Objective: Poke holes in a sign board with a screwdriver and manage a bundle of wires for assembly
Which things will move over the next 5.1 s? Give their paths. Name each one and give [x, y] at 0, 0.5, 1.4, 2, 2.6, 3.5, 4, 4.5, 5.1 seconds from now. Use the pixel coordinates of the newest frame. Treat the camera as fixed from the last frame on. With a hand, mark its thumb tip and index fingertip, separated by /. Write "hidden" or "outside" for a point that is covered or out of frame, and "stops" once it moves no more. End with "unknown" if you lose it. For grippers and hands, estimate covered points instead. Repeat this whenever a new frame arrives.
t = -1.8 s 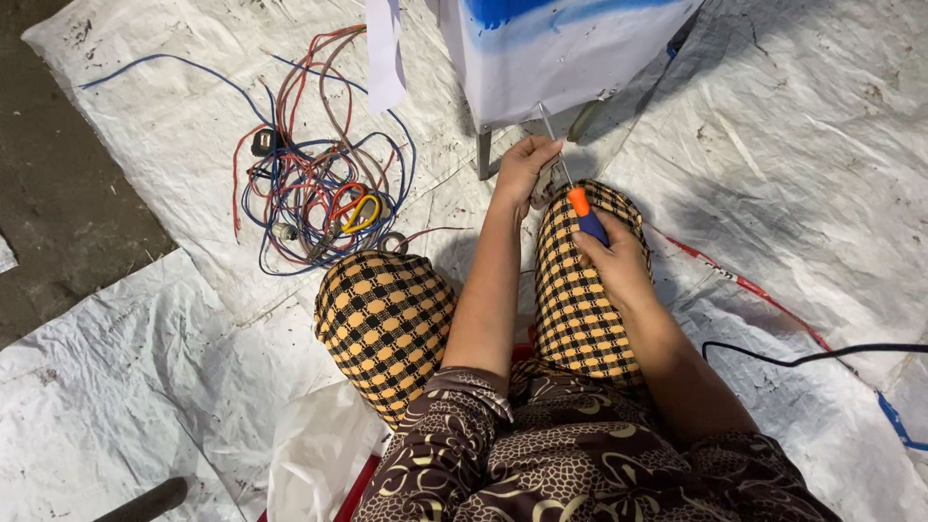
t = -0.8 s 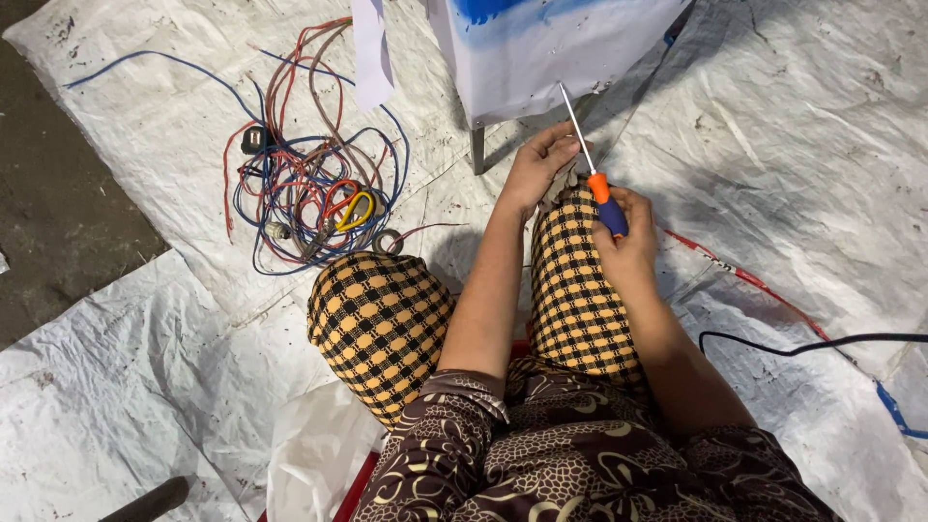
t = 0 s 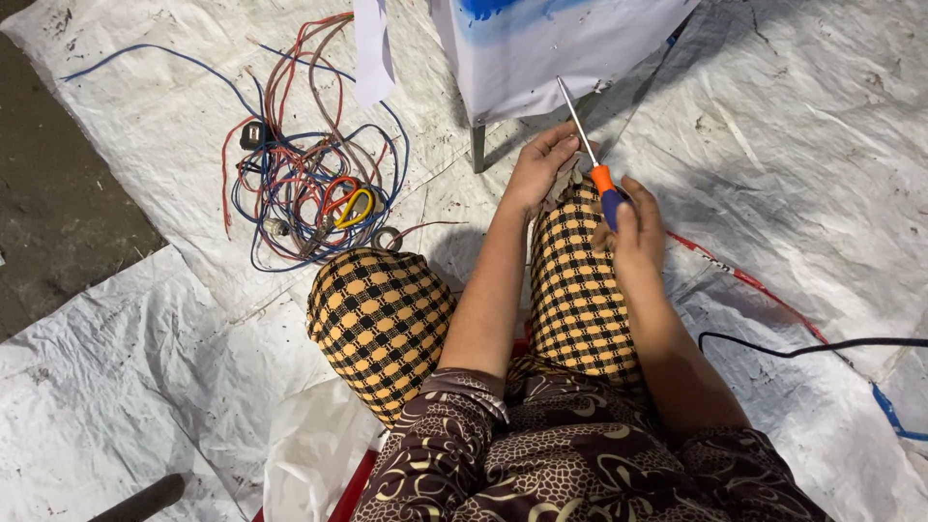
orange and blue screwdriver: [597, 170] [592, 168] [616, 160] [595, 160] [600, 149] [606, 187] [584, 172] [461, 189] [465, 187]
small mauve cloth rag: [563, 177] [567, 175] [577, 163] [571, 158] [569, 166] [658, 102] [756, 32] outside outside
left hand: [575, 144]/[575, 126] [586, 144]/[579, 135] [595, 122]/[596, 105] [582, 118]/[583, 93] [585, 122]/[588, 112] [622, 169]/[610, 184] [585, 141]/[605, 152] [444, 161]/[469, 168] [444, 154]/[473, 165]
right hand: [623, 203]/[624, 180] [603, 219]/[625, 194] [624, 201]/[644, 175] [615, 206]/[624, 176] [655, 197]/[631, 180] [619, 198]/[604, 193] [754, 55]/[769, 47] outside outside

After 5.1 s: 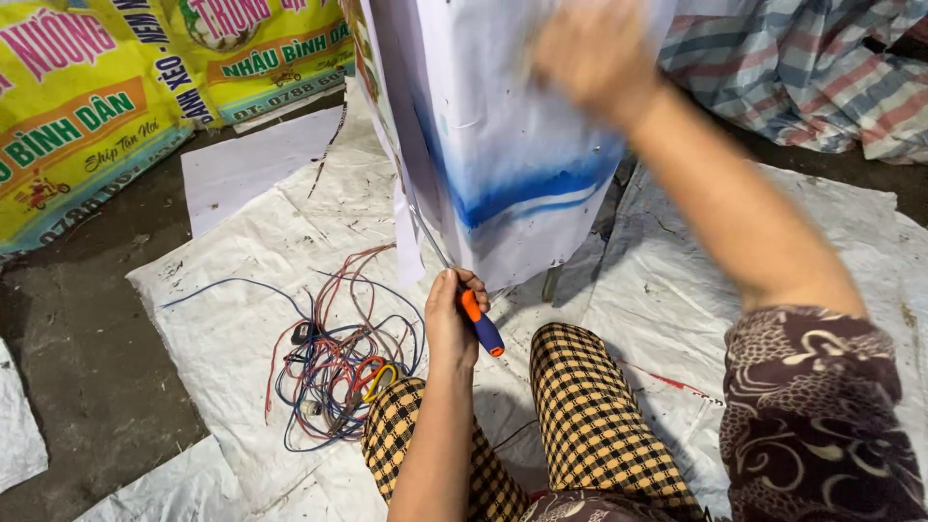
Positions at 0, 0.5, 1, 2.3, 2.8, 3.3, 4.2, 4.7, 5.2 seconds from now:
orange and blue screwdriver: [463, 290] [460, 290] [457, 286] [455, 287] [460, 289] [475, 278] [471, 272] [470, 275] [461, 281]
small mauve cloth rag: [539, 55] [522, 164] [604, 18] hidden hidden hidden [567, 209] [576, 201] [558, 198]
left hand: [447, 269]/[466, 275] [446, 268]/[465, 274] [442, 262]/[461, 267] [437, 263]/[456, 269] [443, 264]/[461, 271] [459, 256]/[479, 261] [453, 248]/[475, 254] [453, 251]/[473, 257] [441, 257]/[464, 262]
right hand: [521, 127]/[528, 120] [529, 163]/[523, 151] [585, 68]/[583, 53] unknown

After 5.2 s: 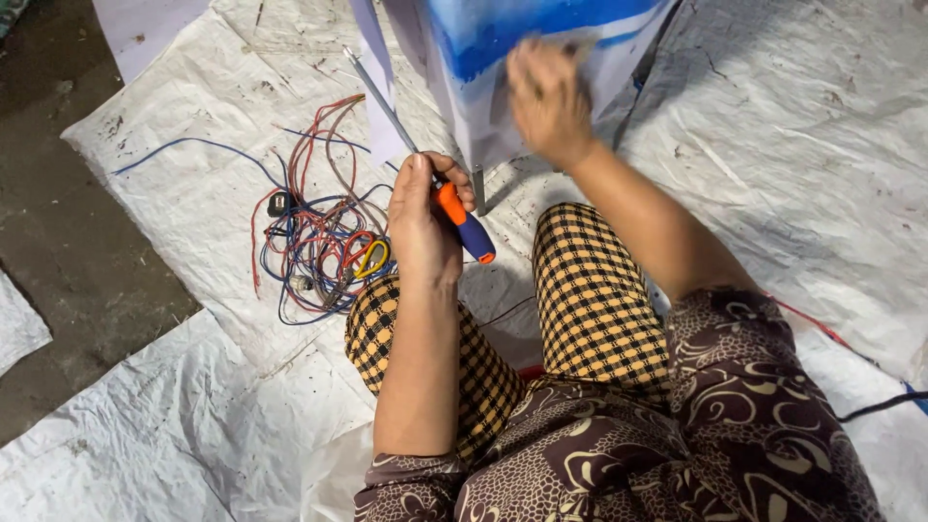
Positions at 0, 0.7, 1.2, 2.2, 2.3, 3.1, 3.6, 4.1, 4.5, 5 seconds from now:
orange and blue screwdriver: [441, 188] [426, 194] [431, 197] [422, 195] [424, 195] [444, 198] [537, 189] [547, 177] [614, 163] [729, 118]
small mauve cloth rag: [571, 58] outside hidden hidden outside [554, 134] [548, 178] [562, 167] [553, 195] [513, 211]
left hand: [412, 157]/[443, 163] [403, 166]/[433, 170] [411, 171]/[437, 174] [397, 166]/[427, 169] [396, 167]/[426, 169] [421, 168]/[446, 175] [542, 173]/[556, 174] [549, 159]/[569, 156] [556, 169]/[549, 154] [500, 154]/[493, 142]
right hand: [511, 86]/[502, 57] outside unknown

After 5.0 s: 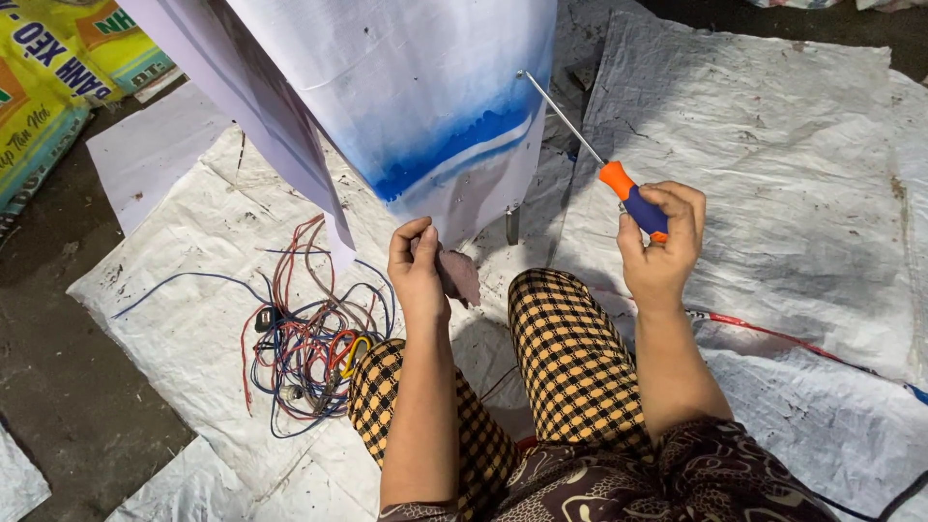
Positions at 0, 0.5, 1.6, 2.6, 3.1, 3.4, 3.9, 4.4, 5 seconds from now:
orange and blue screwdriver: [609, 170] [608, 167] [628, 130] hidden hidden hidden [635, 140] [573, 259] [572, 255]
small mauve cloth rag: [457, 276] [459, 278] [464, 279] [491, 261] [494, 266] [494, 271] [480, 280] [413, 277] [415, 277]
left hand: [435, 230]/[427, 221] [436, 232]/[432, 225] [437, 236]/[437, 227] [477, 221]/[480, 209] [482, 224]/[485, 213] [480, 226]/[479, 215] [467, 233]/[465, 225] [378, 235]/[379, 227] [383, 236]/[383, 230]
right hand: [623, 209]/[641, 193] [636, 205]/[665, 187] [687, 178]/[720, 134] unknown

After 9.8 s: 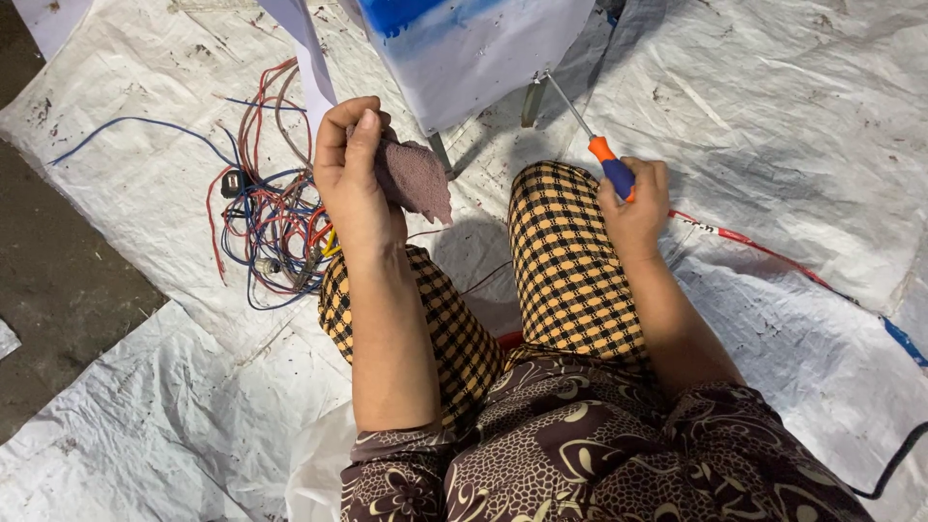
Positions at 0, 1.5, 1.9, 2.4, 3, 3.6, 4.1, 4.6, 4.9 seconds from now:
orange and blue screwdriver: [596, 142] [612, 131] [614, 129] [618, 124] [595, 149] [505, 176] [498, 186] [498, 191] [496, 194]
small mauve cloth rag: [412, 177] [415, 178] [414, 179] [413, 180] [393, 176] [405, 203] [480, 187] stops
left hand: [369, 115]/[369, 104] [372, 118]/[373, 105] [371, 120]/[371, 106] [369, 121]/[369, 107] [340, 124]/[340, 110] [357, 176]/[350, 158] [459, 150]/[450, 137] stops
right hand: [612, 178]/[629, 160] [655, 152]/[632, 175] [653, 156]/[647, 168] [653, 159]/[661, 154] [634, 172]/[629, 175] [535, 198]/[543, 190] [520, 215]/[531, 204] [516, 221]/[528, 209] [512, 225]/[523, 211]

